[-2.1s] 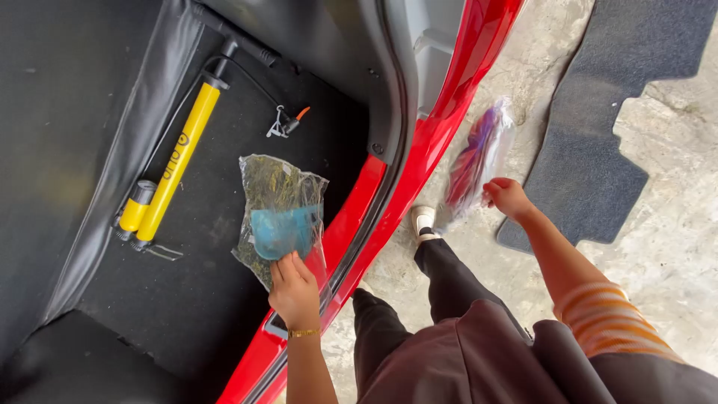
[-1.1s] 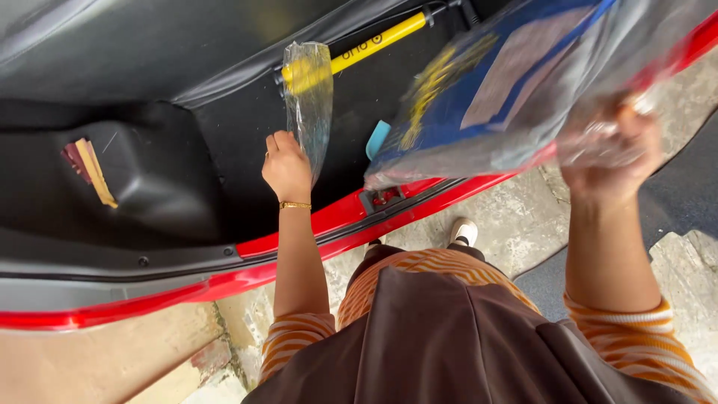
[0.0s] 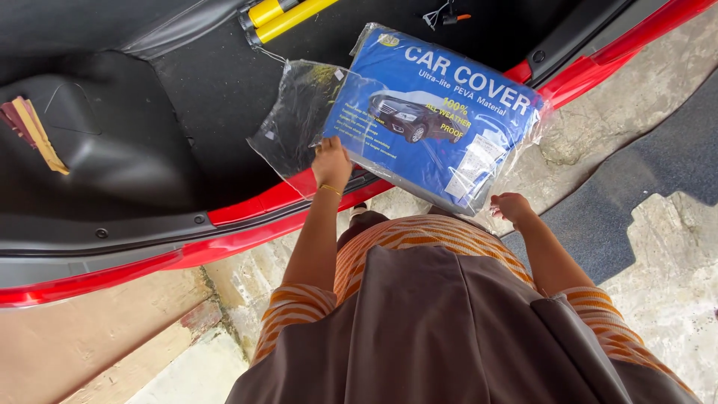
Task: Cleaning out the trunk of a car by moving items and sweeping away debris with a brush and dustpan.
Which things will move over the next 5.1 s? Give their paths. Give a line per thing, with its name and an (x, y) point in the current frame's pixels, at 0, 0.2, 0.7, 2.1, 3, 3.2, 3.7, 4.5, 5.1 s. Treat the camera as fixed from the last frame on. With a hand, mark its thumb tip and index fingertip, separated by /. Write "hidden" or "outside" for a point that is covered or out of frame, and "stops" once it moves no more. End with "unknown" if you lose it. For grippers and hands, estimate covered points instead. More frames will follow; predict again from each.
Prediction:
blue packaged car cover: (435, 119) (435, 119) (437, 120) (428, 121) (431, 128) (430, 131) (415, 143) (409, 145) (405, 145)
clear plastic bag with yellow print: (297, 121) (292, 107) (299, 112) (290, 133) (290, 133) (290, 133) (290, 133) (290, 133) (285, 124)
left hand: (343, 150)/(335, 143) (347, 156)/(339, 147) (349, 153)/(344, 145) (384, 165)/(392, 149) (390, 173)/(394, 169) (390, 176)/(393, 172) (388, 176)/(390, 173) (396, 177)/(391, 163) (291, 179)/(282, 164)
right hand: (491, 197)/(490, 205) (488, 198)/(488, 205) (451, 146)/(468, 115) (440, 78)/(456, 43) (431, 128)/(447, 56) (433, 127)/(453, 76) (400, 192)/(415, 136) (395, 186)/(406, 142) (402, 183)/(408, 149)

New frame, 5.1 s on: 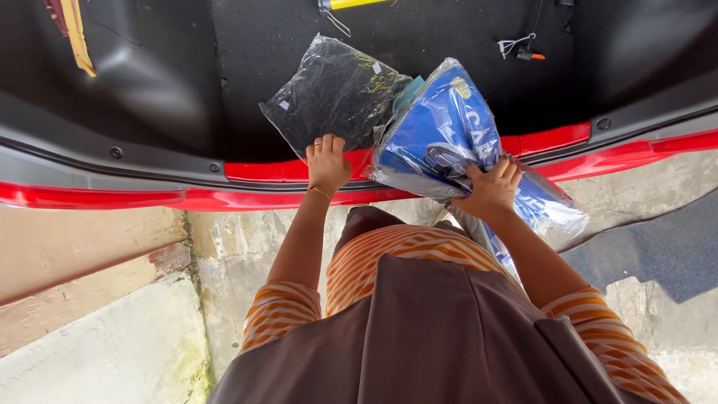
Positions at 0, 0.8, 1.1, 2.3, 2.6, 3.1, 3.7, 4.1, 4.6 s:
blue packaged car cover: (469, 166) (466, 175) (467, 175) (453, 147) (429, 141) (421, 144) (427, 133) (421, 135) (423, 139)
clear plastic bag with yellow print: (334, 99) (344, 82) (346, 80) (363, 60) (363, 31) (380, 17) (368, 29) stops
left hand: (344, 160)/(341, 142) (352, 132)/(344, 108) (368, 124)/(365, 98) (356, 134)/(353, 135) (348, 94)/(339, 94) (421, 82)/(388, 62) (415, 85)/(392, 71) (409, 79)/(379, 54) (405, 78)/(385, 52)
right hand: (453, 202)/(469, 170) (463, 213)/(470, 187) (464, 215)/(462, 186) (450, 174)/(466, 149) (435, 164)/(454, 141) (430, 156)/(434, 135) (430, 70)/(449, 52) (417, 72)/(420, 69) (412, 79)/(408, 73)

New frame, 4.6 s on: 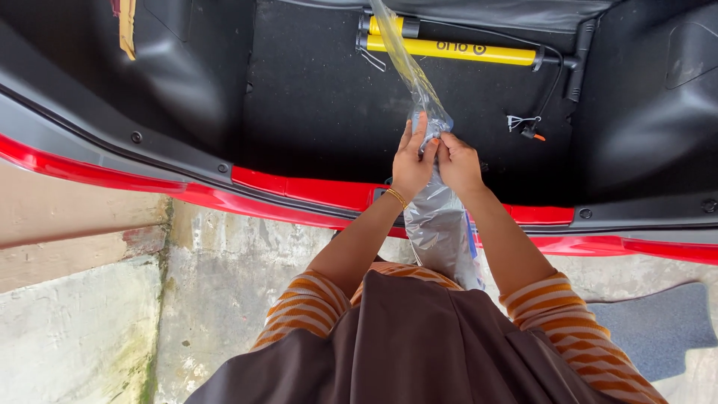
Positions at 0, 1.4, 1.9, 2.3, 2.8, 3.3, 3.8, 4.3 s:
blue packaged car cover: (438, 200) (434, 227) (436, 222) (422, 219) (479, 184) (494, 215) (506, 236) (502, 242)
clear plastic bag with yellow print: (411, 73) (413, 117) (377, 116) (344, 95) (456, 40) (543, 61) (578, 106) (563, 131)
left hand: (435, 140)/(423, 112) (425, 201)/(408, 173) (402, 174)/(359, 158) (380, 184)/(362, 175) (392, 56)/(394, 47) (448, 97)/(464, 97) (489, 145)/(489, 117) (473, 181)/(469, 154)
right hand: (441, 142)/(438, 135) (436, 176)/(439, 172) (466, 189)/(476, 177) (443, 206)/(465, 196) (528, 169)/(564, 130) (707, 119)/(609, 106) (638, 160)/(599, 159) (597, 209)/(567, 205)

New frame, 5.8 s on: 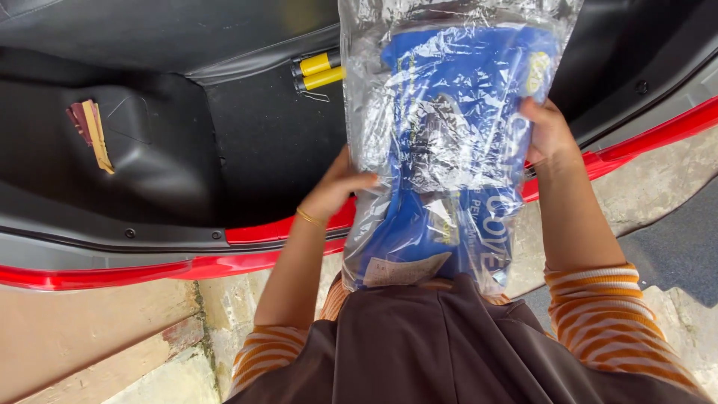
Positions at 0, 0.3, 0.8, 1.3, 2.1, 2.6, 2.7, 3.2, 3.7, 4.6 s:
blue packaged car cover: (443, 157) (439, 158) (447, 177) (434, 199) (420, 220) (410, 215) (410, 214) (405, 210) (404, 207) (407, 197)
clear plastic bag with yellow print: (454, 79) (445, 80) (451, 103) (433, 129) (407, 176) (403, 173) (403, 172) (399, 172) (397, 169) (395, 161)
left hand: (366, 173)/(365, 137) (388, 124)/(369, 98) (399, 161)/(386, 144) (388, 194)/(378, 181) (359, 220)/(374, 218) (360, 210)/(378, 207) (362, 209)/(378, 206) (362, 216)/(378, 210) (362, 213)/(377, 211) (378, 209)/(347, 178)
right hand: (538, 98)/(501, 87) (498, 104)/(490, 90) (489, 150)/(488, 139) (469, 186)/(467, 179) (469, 204)/(450, 215) (450, 199)/(449, 206) (444, 199)/(446, 211) (408, 215)/(417, 177) (378, 246)/(386, 218) (436, 199)/(437, 181)

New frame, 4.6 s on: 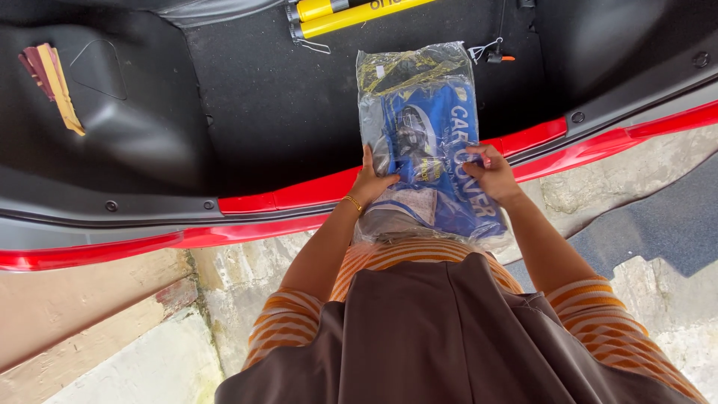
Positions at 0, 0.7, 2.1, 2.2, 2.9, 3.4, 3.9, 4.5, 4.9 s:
blue packaged car cover: (430, 166) (427, 161) (355, 199) (342, 193) (326, 167) (323, 170) (319, 151) (319, 146) (317, 138)
clear plastic bag with yellow print: (420, 126) (422, 123) (347, 173) (337, 171) (326, 140) (319, 142) (315, 124) (319, 116) (318, 111)
left hand: (398, 178)/(363, 144) (380, 194)/(366, 161) (288, 185)/(301, 169) (276, 180)/(293, 169) (265, 165)/(281, 161) (268, 135)/(275, 124) (302, 155)/(302, 145) (326, 131)/(331, 125) (331, 137)/(332, 131)
right hand: (463, 169)/(464, 149) (481, 190)/(498, 155) (417, 165)/(393, 166) (404, 153)/(382, 154) (385, 156)/(375, 157) (387, 149)/(385, 150) (345, 132)/(353, 124) (349, 145)/(349, 143) (345, 158)/(355, 144)

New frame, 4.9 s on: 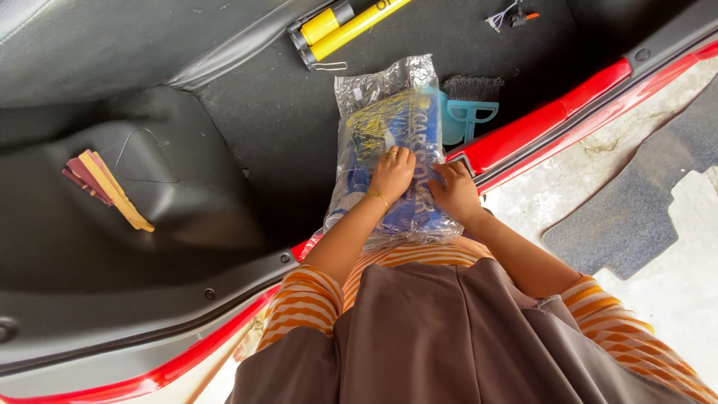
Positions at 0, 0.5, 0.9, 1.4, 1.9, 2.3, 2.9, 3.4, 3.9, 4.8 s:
blue packaged car cover: (395, 168) (392, 170) (394, 171) (392, 170) (395, 167) (393, 165) (391, 174) (406, 172) (431, 157) (480, 175)
clear plastic bag with yellow print: (390, 141) (390, 140) (392, 141) (392, 140) (392, 137) (392, 134) (391, 144) (400, 144) (429, 105) (480, 121)
left hand: (409, 163)/(408, 158) (407, 155)/(406, 159) (413, 156)/(408, 158) (419, 158)/(416, 161) (421, 157)/(418, 158) (422, 157)/(418, 161) (341, 145)/(327, 153) (358, 160)/(365, 174) (367, 132)/(382, 127) (426, 224)/(416, 195)
right hand: (433, 181)/(438, 165) (429, 193)/(430, 173) (430, 190)/(438, 154) (429, 194)/(419, 173) (430, 186)/(435, 161) (428, 188)/(423, 167) (442, 152)/(445, 161) (440, 138)/(433, 154) (486, 132)/(476, 125) (525, 219)/(521, 208)

